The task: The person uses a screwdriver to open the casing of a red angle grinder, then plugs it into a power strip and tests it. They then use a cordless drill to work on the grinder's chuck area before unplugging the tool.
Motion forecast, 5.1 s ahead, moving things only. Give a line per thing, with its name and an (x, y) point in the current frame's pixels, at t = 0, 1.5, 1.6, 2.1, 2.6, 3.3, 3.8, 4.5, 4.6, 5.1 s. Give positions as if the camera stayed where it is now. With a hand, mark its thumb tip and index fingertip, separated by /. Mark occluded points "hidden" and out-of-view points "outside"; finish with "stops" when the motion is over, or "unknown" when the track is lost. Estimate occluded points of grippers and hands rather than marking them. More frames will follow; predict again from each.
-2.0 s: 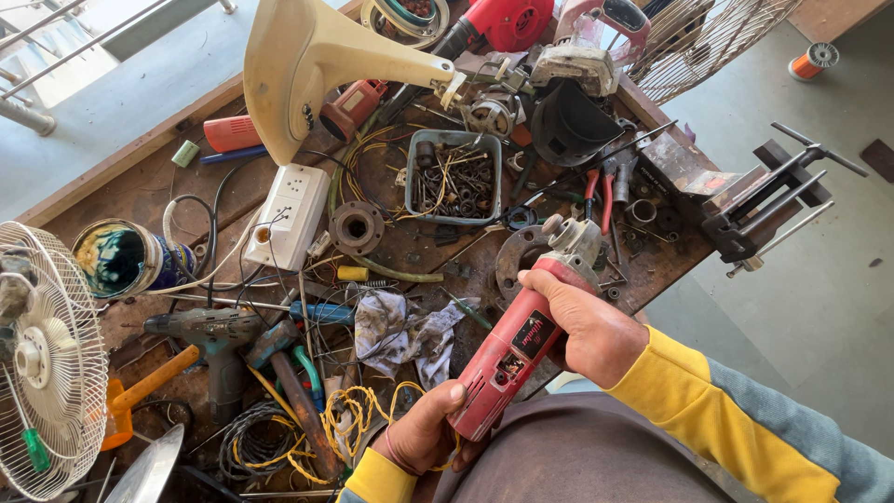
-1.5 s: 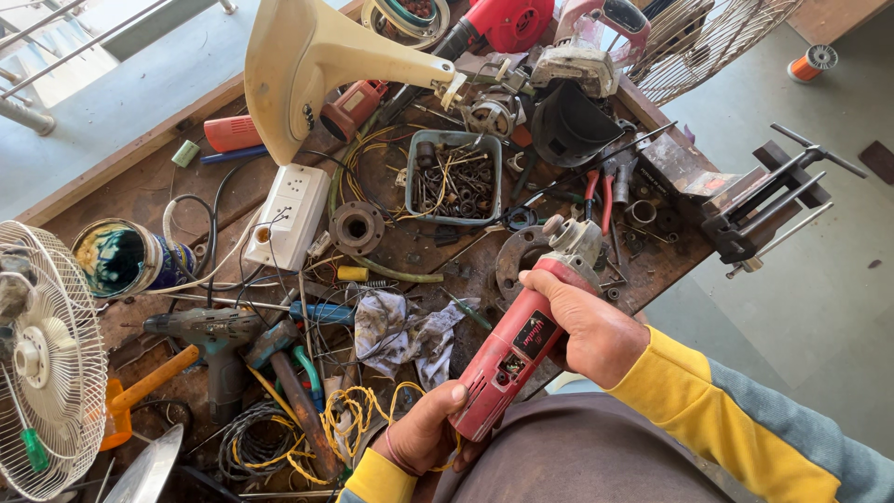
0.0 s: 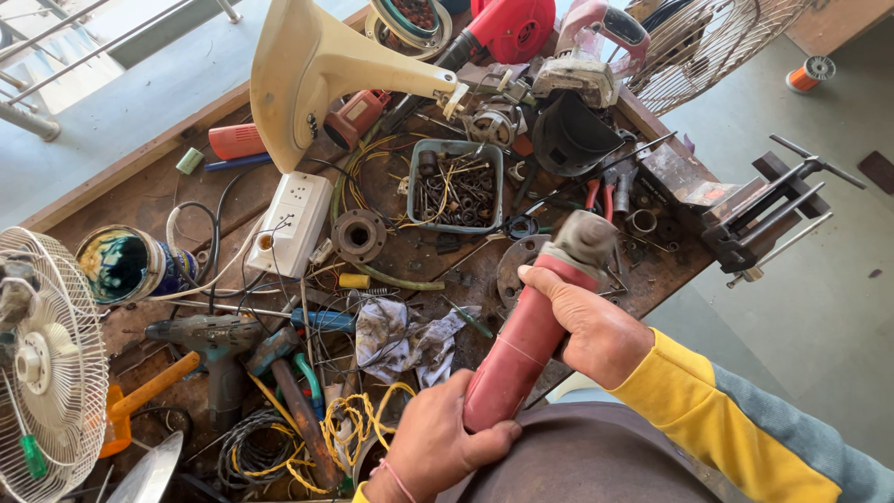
left hand: (515, 433)/(485, 395) (491, 406)/(459, 355) (496, 405)/(459, 355) (513, 414)/(493, 382) (458, 380)/(514, 361) (502, 397)/(484, 399) (543, 467)/(502, 423) (593, 475)/(564, 440) (588, 471)/(563, 438) (478, 394)/(435, 353)
right hand: (527, 271)/(530, 279) (539, 273)/(547, 281) (541, 271)/(545, 269) (537, 277)/(543, 280) (527, 268)/(531, 276) (533, 276)/(537, 287) (543, 263)/(552, 279) (526, 265)/(533, 280) (527, 262)/(535, 279) (530, 275)/(534, 291)

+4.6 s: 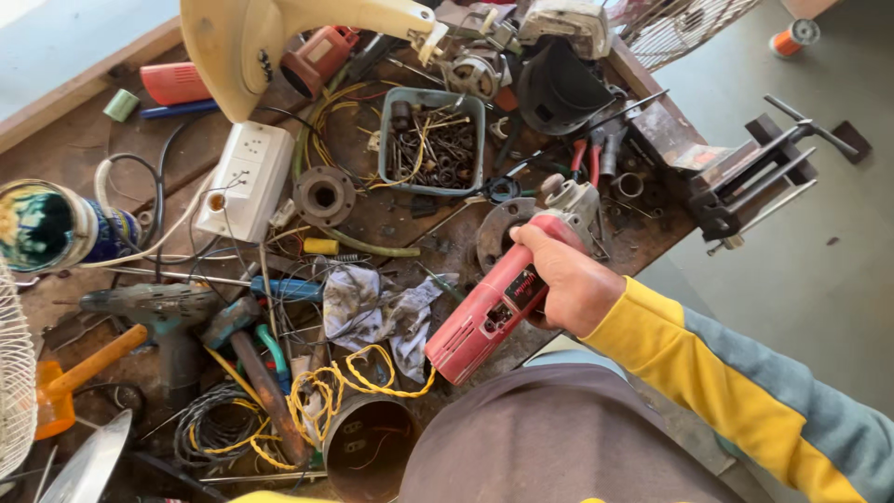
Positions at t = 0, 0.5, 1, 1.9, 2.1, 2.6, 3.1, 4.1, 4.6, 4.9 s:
left hand: (576, 449)/(549, 415) (461, 372)/(415, 329) (487, 374)/(451, 318) (482, 372)/(448, 316) stops

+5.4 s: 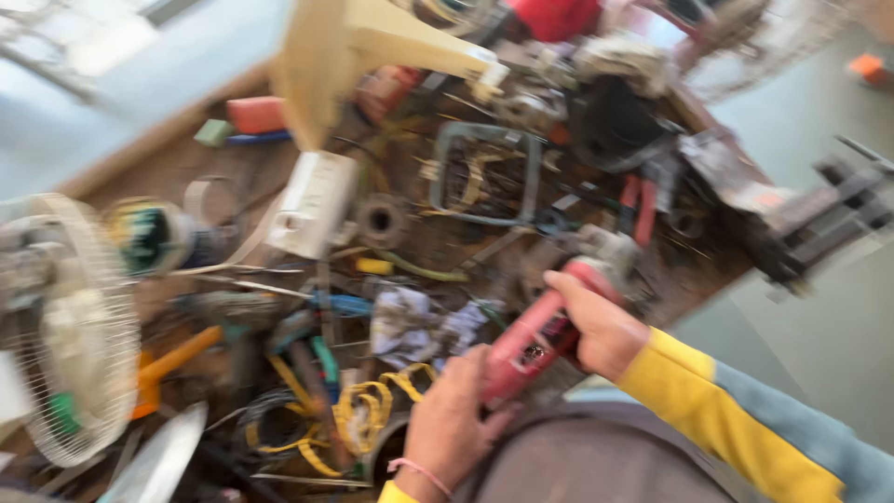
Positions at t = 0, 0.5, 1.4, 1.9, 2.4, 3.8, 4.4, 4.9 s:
left hand: (522, 404)/(485, 342) (323, 250)/(298, 237) (299, 228)/(278, 224) (296, 225)/(286, 224) (292, 223)/(289, 226) (293, 218)/(287, 221) (289, 216)/(280, 217) (284, 210)/(275, 214)

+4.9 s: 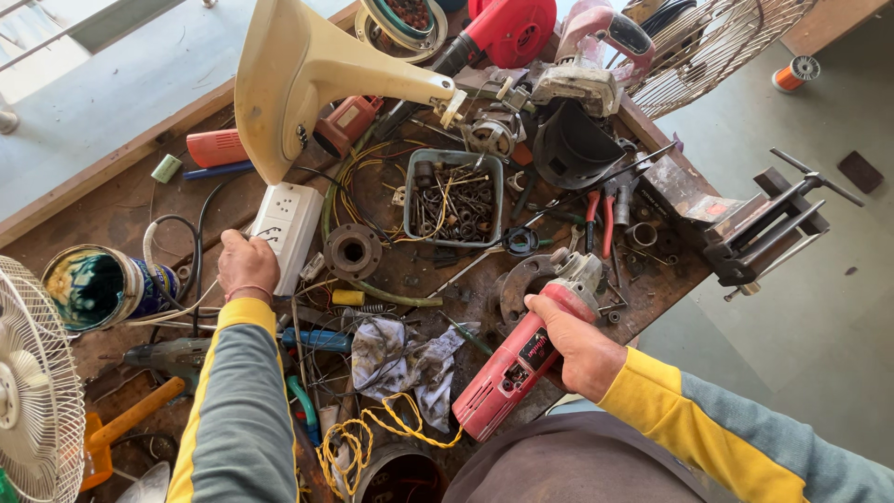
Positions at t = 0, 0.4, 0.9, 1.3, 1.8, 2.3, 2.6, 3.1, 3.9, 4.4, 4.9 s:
red angle grinder: (529, 345) (530, 346) (531, 347) (554, 334) (621, 291) (626, 270) (615, 255) (616, 256) (618, 261) (618, 261) (579, 289)
left hand: (253, 238)/(243, 242) (223, 241)/(227, 244) (350, 355)/(310, 326) (534, 417)/(490, 390) (542, 363)/(527, 311) (541, 332)/(531, 286) (522, 286)/(527, 243) (519, 235)/(534, 204) (545, 425)/(516, 406) (579, 432)/(556, 423) (622, 289)/(546, 316)
right hand: (529, 298)/(538, 313) (530, 300)/(538, 317) (526, 297)/(531, 308) (529, 286)/(532, 291) (619, 263)/(613, 267) (663, 241)/(651, 252) (646, 226)/(641, 240) (646, 309)/(632, 318) (627, 273)/(627, 280) (642, 267)/(636, 271) (627, 288)/(626, 301)

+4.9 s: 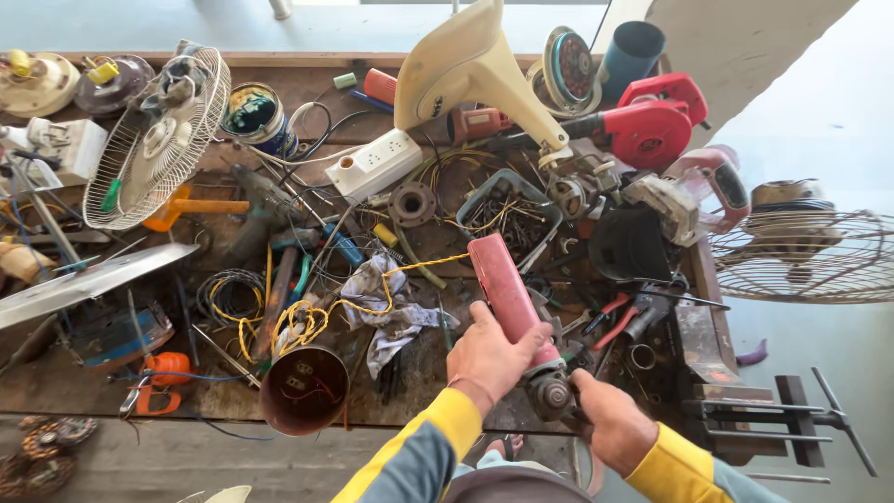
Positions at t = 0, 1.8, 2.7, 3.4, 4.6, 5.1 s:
red angle grinder: (517, 319) (538, 304) (538, 304) (538, 304) (538, 304) (547, 303)
teal cordless drill: (265, 203) (256, 192) (398, 500) outside (460, 502) outside
left hand: (544, 337)/(482, 324) (261, 221)/(237, 210) (385, 490)/(395, 446) outside/(461, 497) outside/(495, 484) outside/(484, 478)
right hand: (575, 374)/(567, 384) (570, 451)/(555, 454) (548, 394)/(535, 406) (547, 396)/(539, 405) (556, 350)/(549, 360) (522, 303)/(555, 321)

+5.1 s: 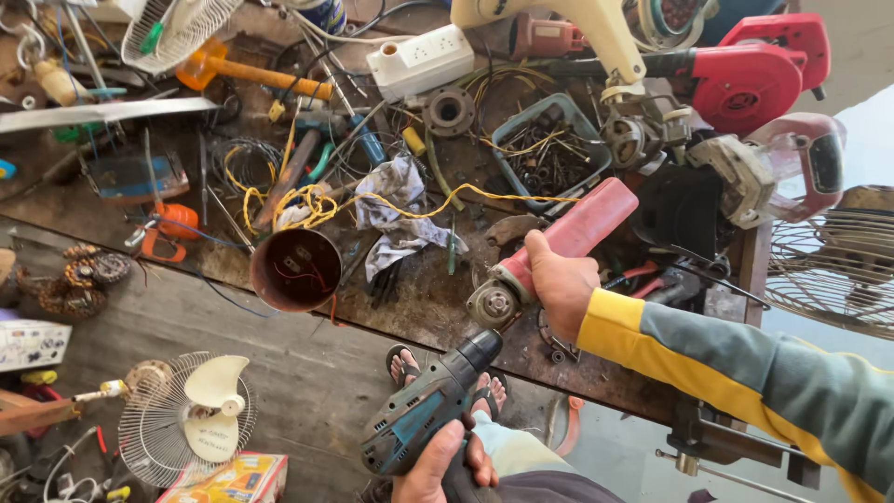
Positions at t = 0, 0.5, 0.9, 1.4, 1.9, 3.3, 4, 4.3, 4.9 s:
red angle grinder: (559, 247) (555, 249) (564, 250) (561, 249) (559, 258) (559, 258) (534, 236) (545, 235) (586, 256)
teal cordless drill: (423, 412) (429, 419) (444, 417) (423, 430) (412, 416) (407, 262) (421, 242) (428, 251) (428, 251)
left hand: (454, 429)/(448, 391) (461, 428)/(465, 401) (473, 422)/(471, 398) (445, 438)/(475, 422) (433, 419)/(436, 392) (391, 296)/(377, 248) (427, 274)/(400, 235) (472, 354)/(475, 340) (631, 370)/(636, 359)
right hand: (530, 238)/(563, 269) (530, 239)/(565, 270) (532, 241)/(551, 269) (533, 231)/(557, 265) (532, 314)/(518, 329) (592, 293)/(582, 298) (509, 226)/(530, 252) (525, 232)/(530, 250) (584, 263)/(595, 260)

